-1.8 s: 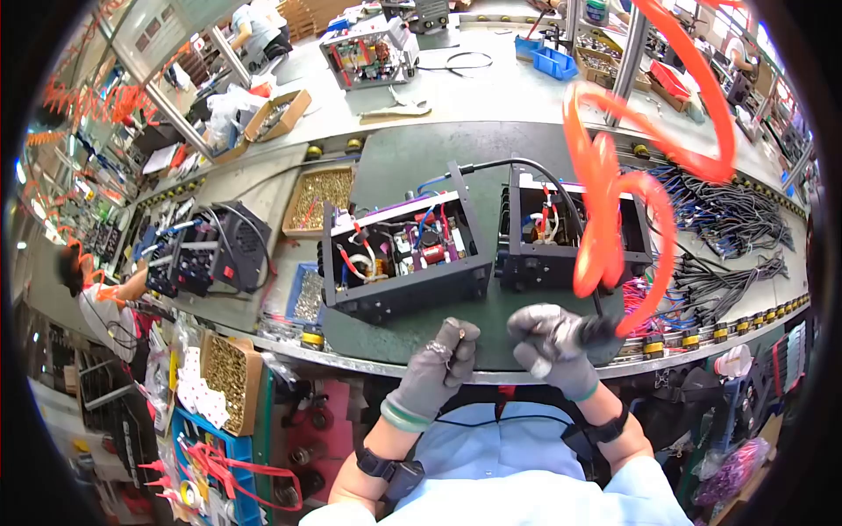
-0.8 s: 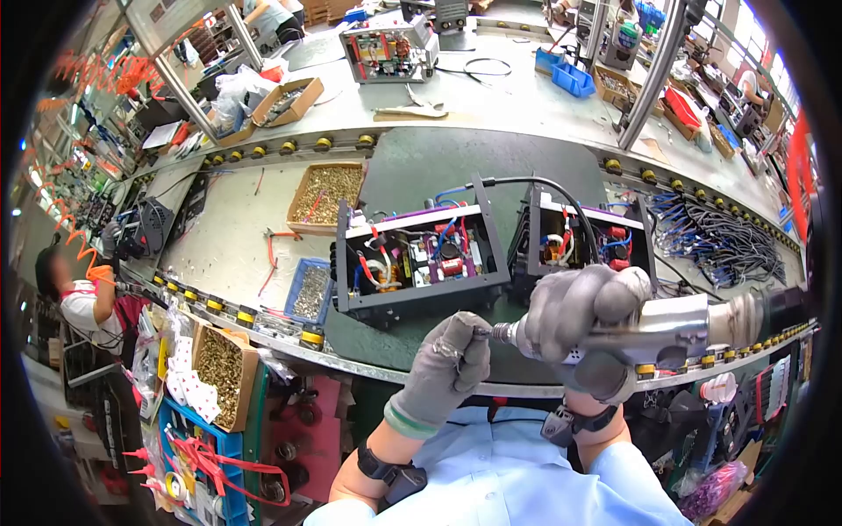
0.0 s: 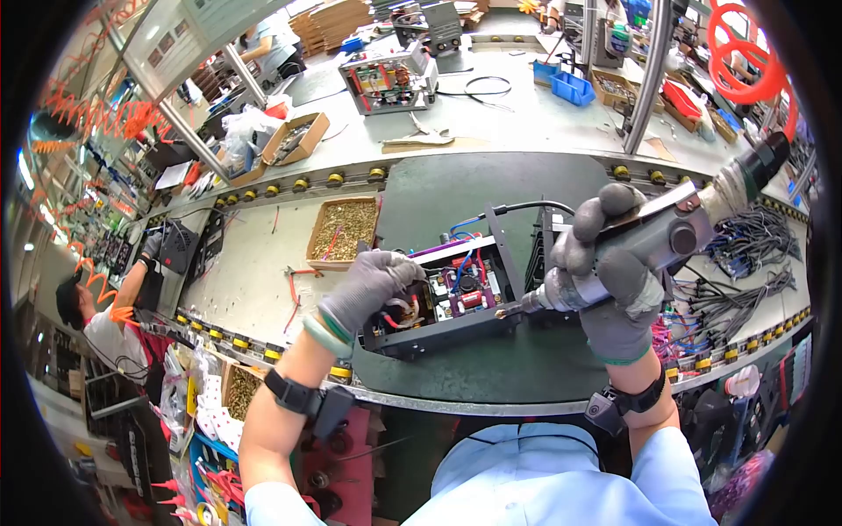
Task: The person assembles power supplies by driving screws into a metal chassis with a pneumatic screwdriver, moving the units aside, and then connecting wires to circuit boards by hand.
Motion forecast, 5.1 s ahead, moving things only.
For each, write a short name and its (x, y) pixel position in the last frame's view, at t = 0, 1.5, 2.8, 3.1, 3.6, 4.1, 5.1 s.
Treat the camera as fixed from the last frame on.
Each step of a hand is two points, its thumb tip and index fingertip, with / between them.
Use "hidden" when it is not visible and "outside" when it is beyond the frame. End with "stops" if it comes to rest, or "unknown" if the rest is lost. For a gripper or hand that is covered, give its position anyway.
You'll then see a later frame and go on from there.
silver pneumatic screwdriver: (651, 242) (480, 207) (588, 282) (602, 303) (629, 343) (634, 283) (510, 239)
left hand: (418, 270)/(424, 279) (416, 291)/(416, 278) (451, 338)/(474, 335) (446, 332)/(478, 343) (452, 323)/(487, 337) (393, 327)/(381, 316) (417, 320)/(411, 320)
right hand: (617, 273)/(613, 184) (428, 233)/(436, 197) (525, 327)/(525, 232) (542, 348)/(550, 257) (563, 383)/(562, 294) (593, 309)/(603, 214) (451, 265)/(464, 224)

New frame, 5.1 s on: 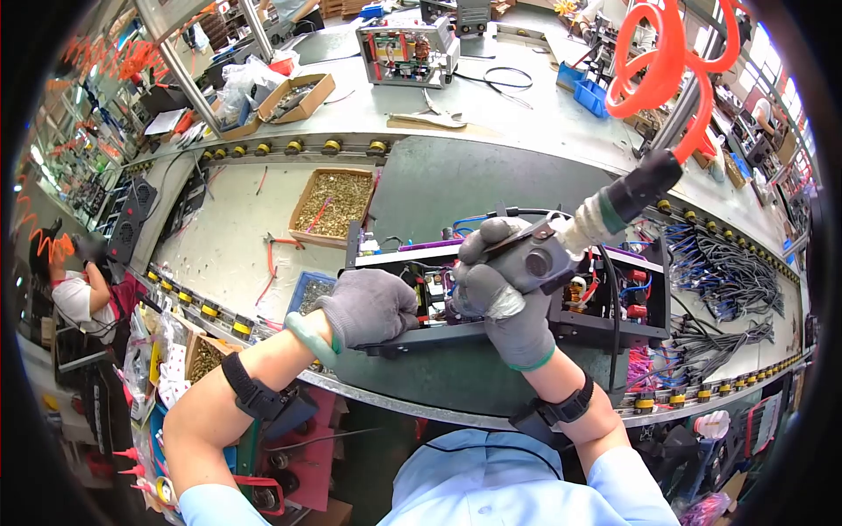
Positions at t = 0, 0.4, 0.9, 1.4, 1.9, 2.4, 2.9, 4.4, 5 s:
silver pneumatic screwdriver: (539, 258) (464, 263) (435, 282) (649, 286) (634, 350) (708, 339) (763, 377) (758, 376) (753, 365)
open black power supply chassis: (434, 292) (434, 292) (434, 292) (447, 298) (447, 297) (468, 302) stops
left hand: (408, 322)/(401, 320) (407, 317)/(400, 311) (417, 303)/(412, 282) (473, 282)/(444, 257) (443, 263)/(434, 250) (488, 272)/(503, 254) (630, 351)/(634, 353) (600, 257)/(596, 249) (610, 288)/(600, 275)
right hand: (467, 276)/(489, 230) (406, 295)/(417, 252) (404, 315)/(411, 268) (593, 299)/(606, 240) (592, 358)/(613, 331) (684, 335)/(697, 324) (748, 385)/(768, 333) (752, 365)/(761, 341) (745, 356)/(753, 328)

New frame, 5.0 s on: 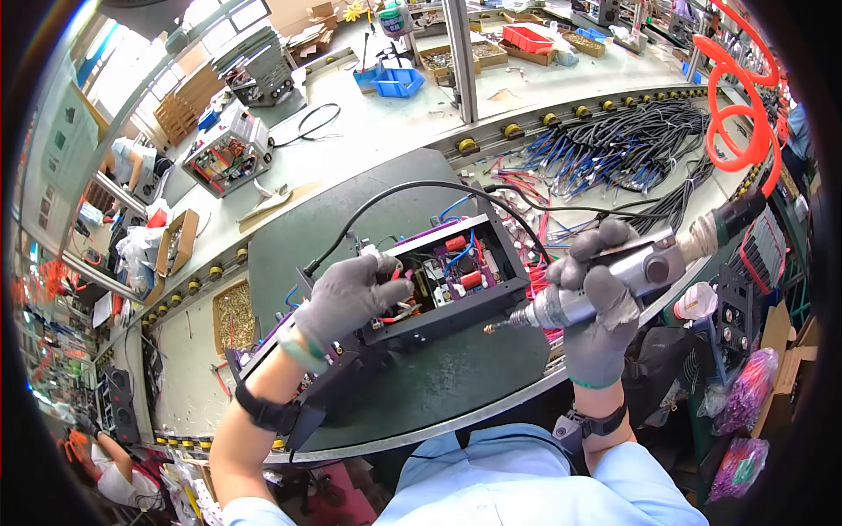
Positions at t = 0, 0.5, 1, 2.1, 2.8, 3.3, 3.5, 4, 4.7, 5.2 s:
silver pneumatic screwdriver: (634, 272) (507, 176) (411, 174) (559, 318) (576, 348) (627, 294) (645, 290) (572, 229) (432, 257) (413, 234)
small brass screw: hidden hidden hidden hidden (432, 379) (437, 357) (465, 351) (435, 290) hidden hidden
left hand: (404, 286)/(402, 274) (412, 280)/(409, 275) (413, 280)/(410, 272) (429, 364)/(446, 362) (412, 369)/(442, 366) (404, 311)/(394, 302) (421, 288)/(413, 286) (417, 311)/(408, 315) (429, 308)/(422, 297) (428, 293)/(423, 283)
right hand: (598, 274)/(606, 221) (448, 191)/(467, 157) (384, 204)/(388, 176) (509, 349)/(505, 249) (547, 382)/(543, 294) (610, 306)/(619, 223) (615, 302)/(622, 224) (517, 244)/(533, 186) (391, 288)/(391, 256) (381, 278)/(380, 240)

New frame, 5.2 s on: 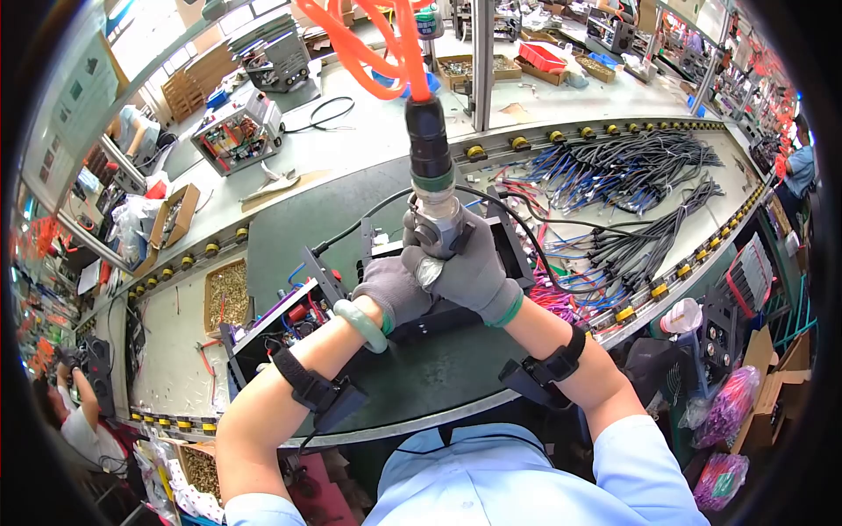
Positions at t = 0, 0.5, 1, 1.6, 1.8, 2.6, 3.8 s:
silver pneumatic screwdriver: (437, 218) (487, 215) (557, 253) (520, 237) (518, 244) (335, 315) (210, 372)
open black power supply chassis: (445, 270) (445, 270) (448, 267) (445, 269) (424, 277) stops
left hand: (435, 282)/(430, 272) (432, 271)/(421, 271) (489, 248)/(452, 246) (446, 234)/(442, 226) (422, 260)/(410, 238) (206, 409)/(211, 390) (253, 394)/(251, 394)
right hand: (403, 256)/(406, 220) (431, 248)/(435, 198) (507, 279)/(516, 241) (500, 241)/(498, 217) (505, 240)/(500, 216) (315, 346)/(302, 266) (206, 405)/(207, 332)

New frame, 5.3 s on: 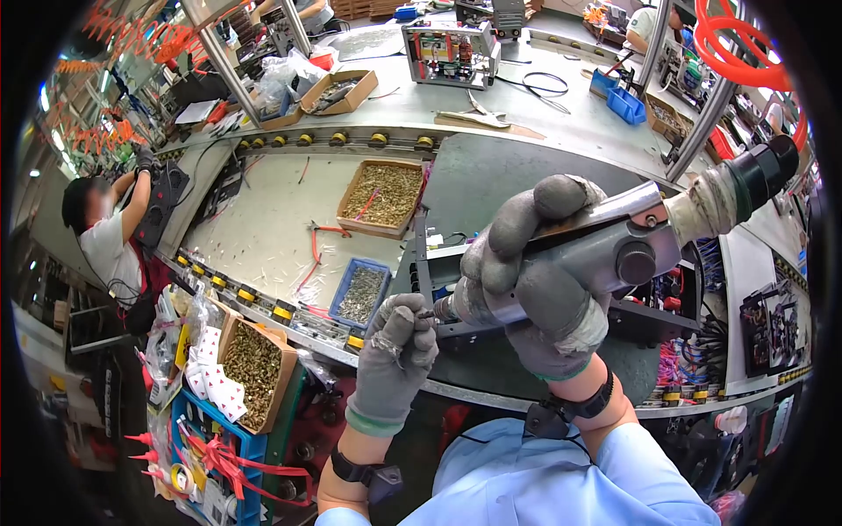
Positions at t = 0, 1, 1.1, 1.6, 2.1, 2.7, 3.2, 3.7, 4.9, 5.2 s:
silver pneumatic screwdriver: (603, 250) (619, 245) (600, 229) (416, 142) (392, 149) (752, 291) (793, 321) (765, 257) (654, 148) (662, 155)
left hand: (397, 308)/(417, 297) (429, 314)/(445, 305) (429, 314)/(444, 297) (406, 295)/(417, 292) (406, 294)/(416, 293) (523, 296)/(547, 303) (629, 283)/(640, 306) (639, 254)/(628, 259) (610, 266)/(595, 241) (609, 270)/(592, 243)
right hand: (544, 294)/(551, 175) (566, 285)/(561, 179) (553, 262)/(543, 168) (375, 179)/(385, 157) (368, 189)/(370, 167) (716, 328)/(727, 210) (776, 334)/(792, 265) (743, 252)/(741, 204) (629, 160)/(636, 145) (632, 164)/(640, 148)

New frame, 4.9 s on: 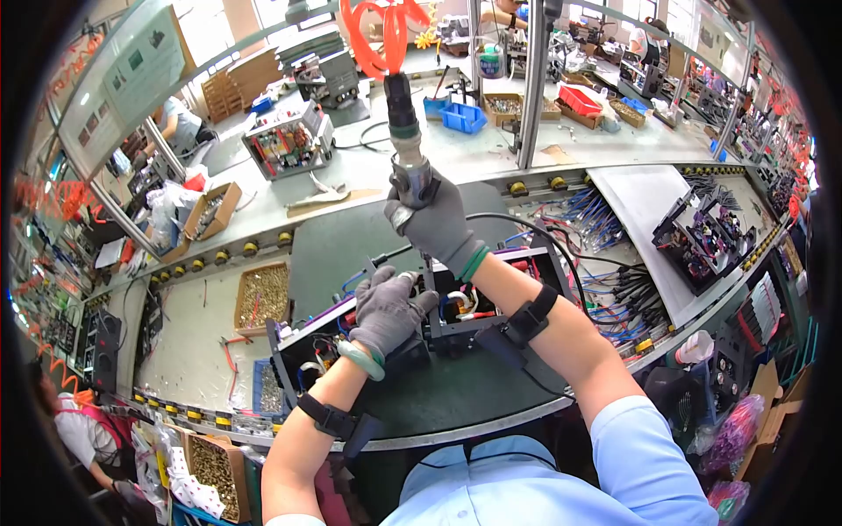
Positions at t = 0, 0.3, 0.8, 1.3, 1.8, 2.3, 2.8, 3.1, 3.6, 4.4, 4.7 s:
silver pneumatic screwdriver: (413, 178) (421, 180) (525, 191) (477, 297) (488, 293) (463, 240) (532, 401) (512, 331) (529, 346) (444, 326) (307, 353)
open black power supply chassis: (342, 339) (342, 339) (342, 339) (337, 291) (325, 269) (338, 331) (356, 403) (339, 342) (327, 332) stops
open black power supply chassis: (497, 292) (497, 292) (497, 292) (479, 243) (474, 226) (486, 262) (497, 351) (460, 267) stops
left hand: (432, 298)/(415, 280) (434, 301)/(414, 282) (433, 306)/(427, 274) (340, 331)/(326, 289) (337, 326)/(326, 286) (355, 294)/(349, 281) (408, 430)/(386, 396) (397, 382)/(354, 327) (278, 392)/(274, 388) (263, 391)/(266, 386) (311, 398)/(305, 390)
right hand: (387, 205)/(394, 185) (388, 208)/(397, 187) (481, 275)/(476, 231) (498, 293)/(491, 279) (508, 296)/(501, 279) (489, 259)/(493, 247) (533, 408)/(530, 391) (503, 351)/(496, 329) (491, 373)/(503, 340) (440, 343)/(397, 307) (299, 406)/(276, 326)

